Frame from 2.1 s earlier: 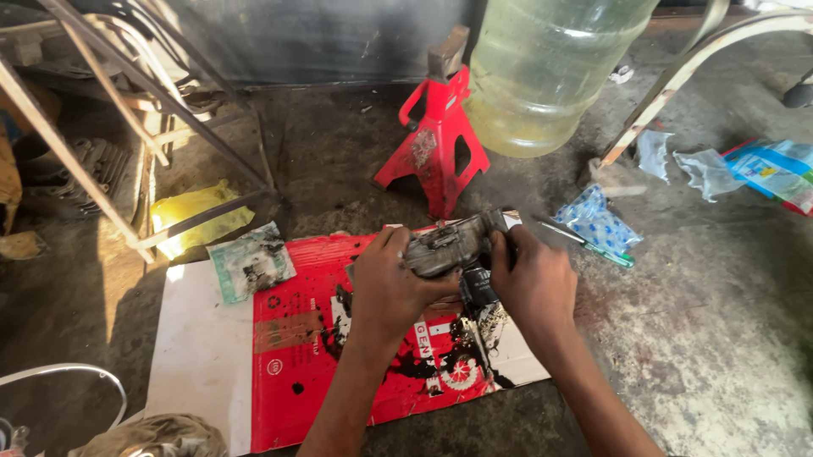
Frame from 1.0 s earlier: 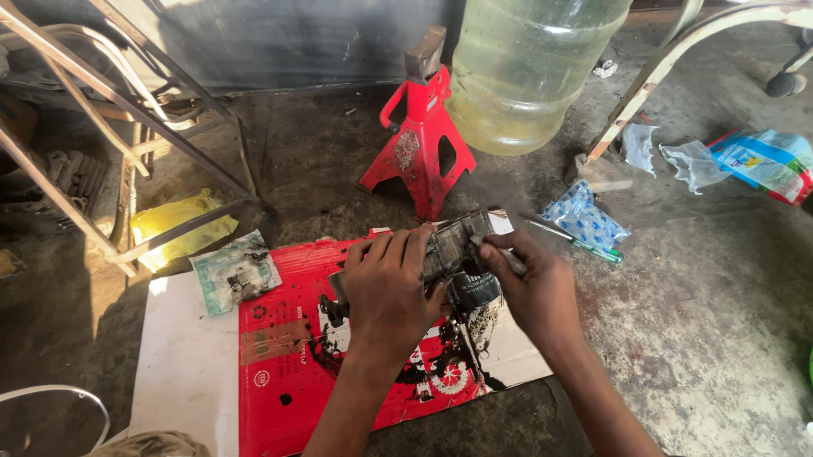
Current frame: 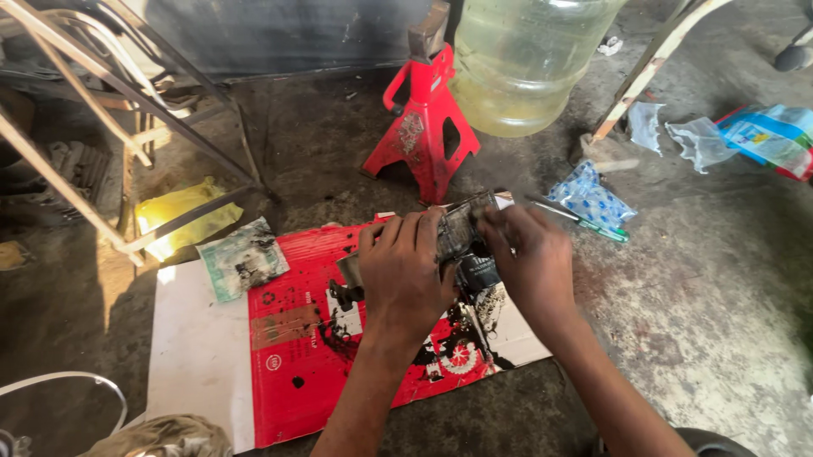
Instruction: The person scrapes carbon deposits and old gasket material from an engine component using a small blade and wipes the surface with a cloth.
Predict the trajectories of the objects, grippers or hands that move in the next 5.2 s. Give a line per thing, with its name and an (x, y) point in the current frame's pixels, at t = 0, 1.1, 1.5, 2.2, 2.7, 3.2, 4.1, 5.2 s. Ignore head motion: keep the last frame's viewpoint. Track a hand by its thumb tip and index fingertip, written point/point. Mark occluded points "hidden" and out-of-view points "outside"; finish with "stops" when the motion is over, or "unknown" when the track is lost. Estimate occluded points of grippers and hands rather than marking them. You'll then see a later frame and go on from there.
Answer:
dark greasy engine component: (448, 239) (450, 235) (454, 238) (451, 235) (453, 233) (443, 233) (448, 222) (449, 224)
flat metal scraper blade: (503, 228) (536, 219) (547, 216) (513, 233) (527, 220) hidden hidden hidden
left hand: (454, 269)/(438, 208) (458, 264)/(441, 210) (466, 268)/(436, 220) (463, 263)/(433, 227) (461, 252)/(417, 196) (443, 259)/(394, 232) (451, 259)/(410, 221) (443, 259)/(412, 228)
right hand: (484, 225)/(493, 215) (495, 231)/(496, 217) (532, 222)/(529, 215) (496, 227)/(494, 223) (530, 209)/(517, 224) (473, 246)/(486, 247) (456, 249)/(462, 251) (454, 264)/(466, 272)

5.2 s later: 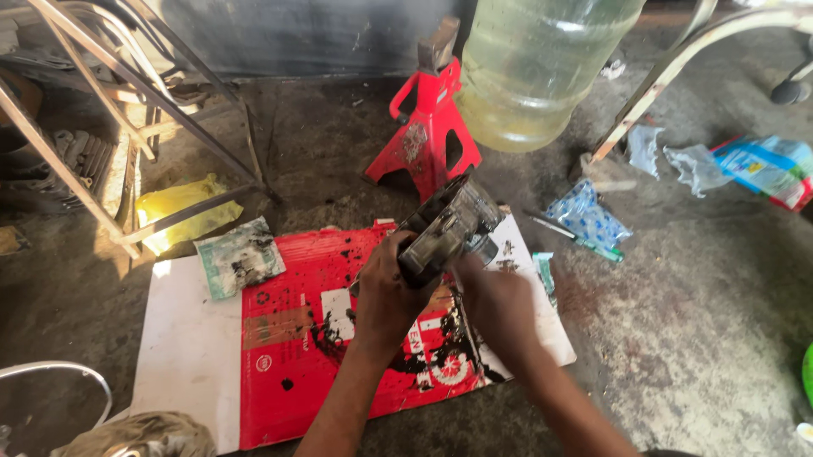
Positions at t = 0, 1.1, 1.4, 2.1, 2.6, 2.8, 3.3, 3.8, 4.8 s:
dark greasy engine component: (447, 234) (450, 232) (448, 231) (449, 226) (443, 259) (448, 256) (439, 247) stops
flat metal scraper blade: hidden hidden hidden (537, 202) (554, 209) (555, 205) (514, 223) (502, 238) (504, 232)
left hand: (441, 268)/(411, 236) (434, 268)/(411, 237) (436, 266)/(408, 230) (451, 266)/(413, 253) (445, 289)/(415, 211) (439, 289)/(416, 194) (450, 260)/(410, 187) (456, 252)/(411, 195) (463, 245)/(414, 193)
right hand: (451, 274)/(462, 281) (434, 272)/(439, 263) (422, 290)/(423, 281) (531, 207)/(540, 198) (536, 209)/(550, 197) (541, 209)/(547, 197) (506, 220)/(512, 212) (474, 231)/(479, 235) (494, 223)/(503, 230)

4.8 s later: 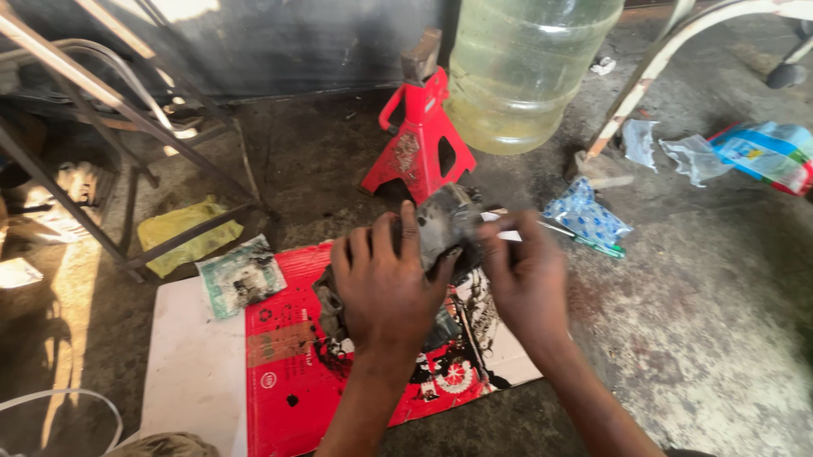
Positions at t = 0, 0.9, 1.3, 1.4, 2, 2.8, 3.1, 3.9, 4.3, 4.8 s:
dark greasy engine component: (429, 251) (434, 249) (433, 251) (433, 251) (432, 251) (432, 253) (428, 273) (427, 269) (422, 270) (419, 265)
flat metal scraper blade: (495, 239) (487, 241) (492, 228) (486, 227) (502, 233) (475, 215) (532, 203) (536, 208) (568, 198) (521, 241)
left hand: (455, 253)/(402, 204) (455, 259)/(404, 207) (457, 262)/(406, 209) (455, 261)/(405, 210) (456, 264)/(408, 210) (457, 266)/(407, 213) (473, 273)/(441, 221) (476, 276)/(444, 221) (472, 273)/(433, 219) (465, 272)/(420, 215)
right hand: (485, 230)/(495, 236) (483, 238)/(484, 235) (485, 228)/(485, 225) (488, 228)/(489, 214) (490, 230)/(491, 219) (480, 240)/(478, 228) (533, 223)/(531, 227) (518, 214)/(534, 200) (530, 208)/(542, 182) (496, 251)/(483, 226)

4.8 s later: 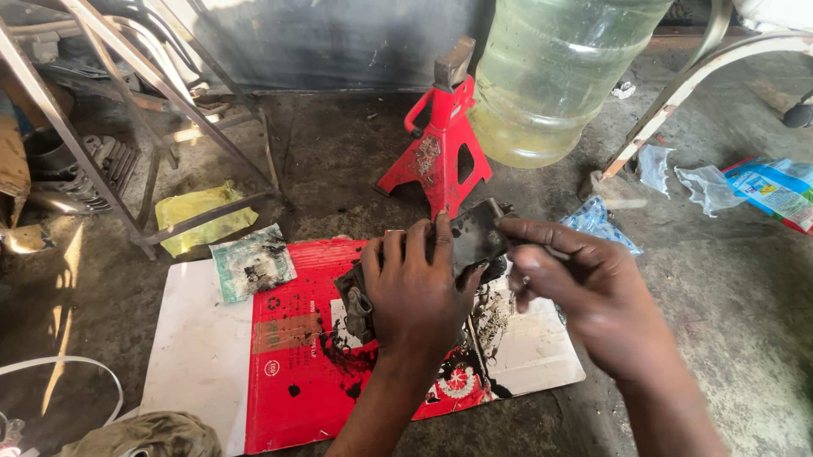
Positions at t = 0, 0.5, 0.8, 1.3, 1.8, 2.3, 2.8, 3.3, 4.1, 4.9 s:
flat metal scraper blade: (540, 248) (534, 255) (531, 248) (526, 244) (534, 256) (537, 252) (533, 247) (525, 251) (478, 268) (505, 251)
left hand: (479, 275)/(440, 215) (480, 278)/(445, 216) (481, 279)/(450, 220) (482, 281)/(449, 221) (487, 282)/(452, 222) (491, 284)/(460, 224) (490, 286)/(458, 225) (491, 287)/(457, 229) (460, 257)/(438, 209) (473, 270)/(439, 218)
right hand: (514, 255)/(502, 230) (518, 244)/(535, 239) (516, 234)/(534, 228) (516, 232)/(524, 233) (517, 237)/(530, 244) (525, 240)/(543, 243) (514, 240)/(540, 227) (504, 238)/(523, 236) (470, 254)/(481, 253) (484, 244)/(495, 239)

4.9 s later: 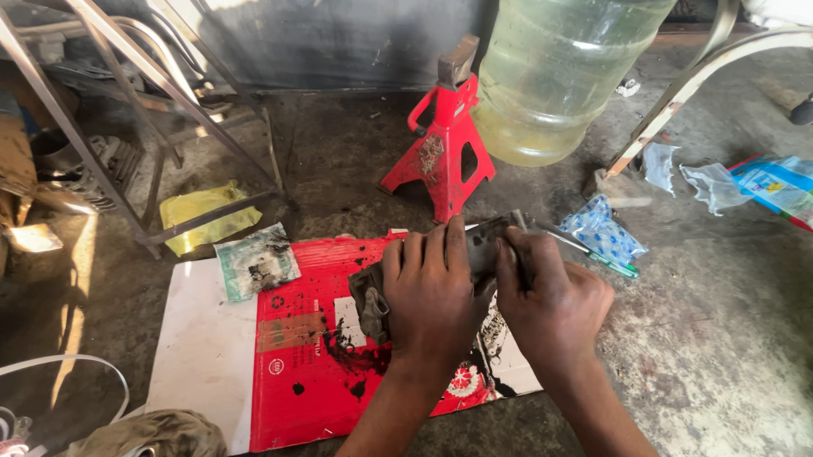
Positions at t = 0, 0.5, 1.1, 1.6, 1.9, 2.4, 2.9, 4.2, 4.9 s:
flat metal scraper blade: (517, 251) (579, 233) (553, 235) (565, 217) (562, 204) (517, 182) (513, 185) (525, 194) (524, 197)
left hand: (485, 270)/(451, 218) (488, 278)/(459, 212) (488, 286)/(463, 217) (499, 288)/(477, 223) (501, 286)/(479, 225) (494, 281)/(476, 215) (489, 287)/(472, 217) (505, 290)/(485, 225) (498, 295)/(486, 225)
right hand: (496, 244)/(507, 239) (559, 240)/(564, 212) (540, 234)/(551, 223) (562, 224)/(569, 206) (548, 224)/(567, 202) (515, 203)/(522, 164) (514, 209)/(521, 175) (516, 221)/(534, 213) (519, 226)/(534, 219)

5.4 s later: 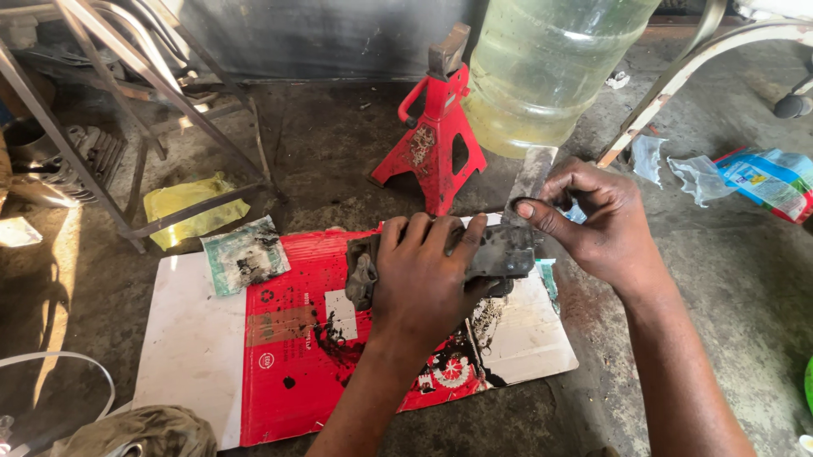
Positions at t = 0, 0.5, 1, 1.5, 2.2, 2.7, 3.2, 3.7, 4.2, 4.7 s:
flat metal scraper blade: (528, 185) (519, 193) (510, 203) (506, 203) (503, 189) (528, 181) (514, 191) (517, 186) (527, 185) (534, 199)
left hand: (495, 286)/(479, 216) (500, 286)/(477, 218) (492, 285)/(475, 215) (496, 280)/(474, 214) (497, 275)/(475, 215) (494, 280)/(471, 215) (490, 280)/(469, 212) (487, 281)/(469, 212) (483, 276)/(461, 206) (481, 266)/(446, 203)
right hand: (521, 218)/(536, 212) (516, 225)/(522, 216) (517, 227)/(523, 215) (511, 227)/(512, 218) (509, 225)/(509, 209) (530, 206)/(533, 196) (520, 223)/(520, 213) (521, 219)/(518, 208) (520, 213)/(525, 206) (519, 213)/(537, 199)

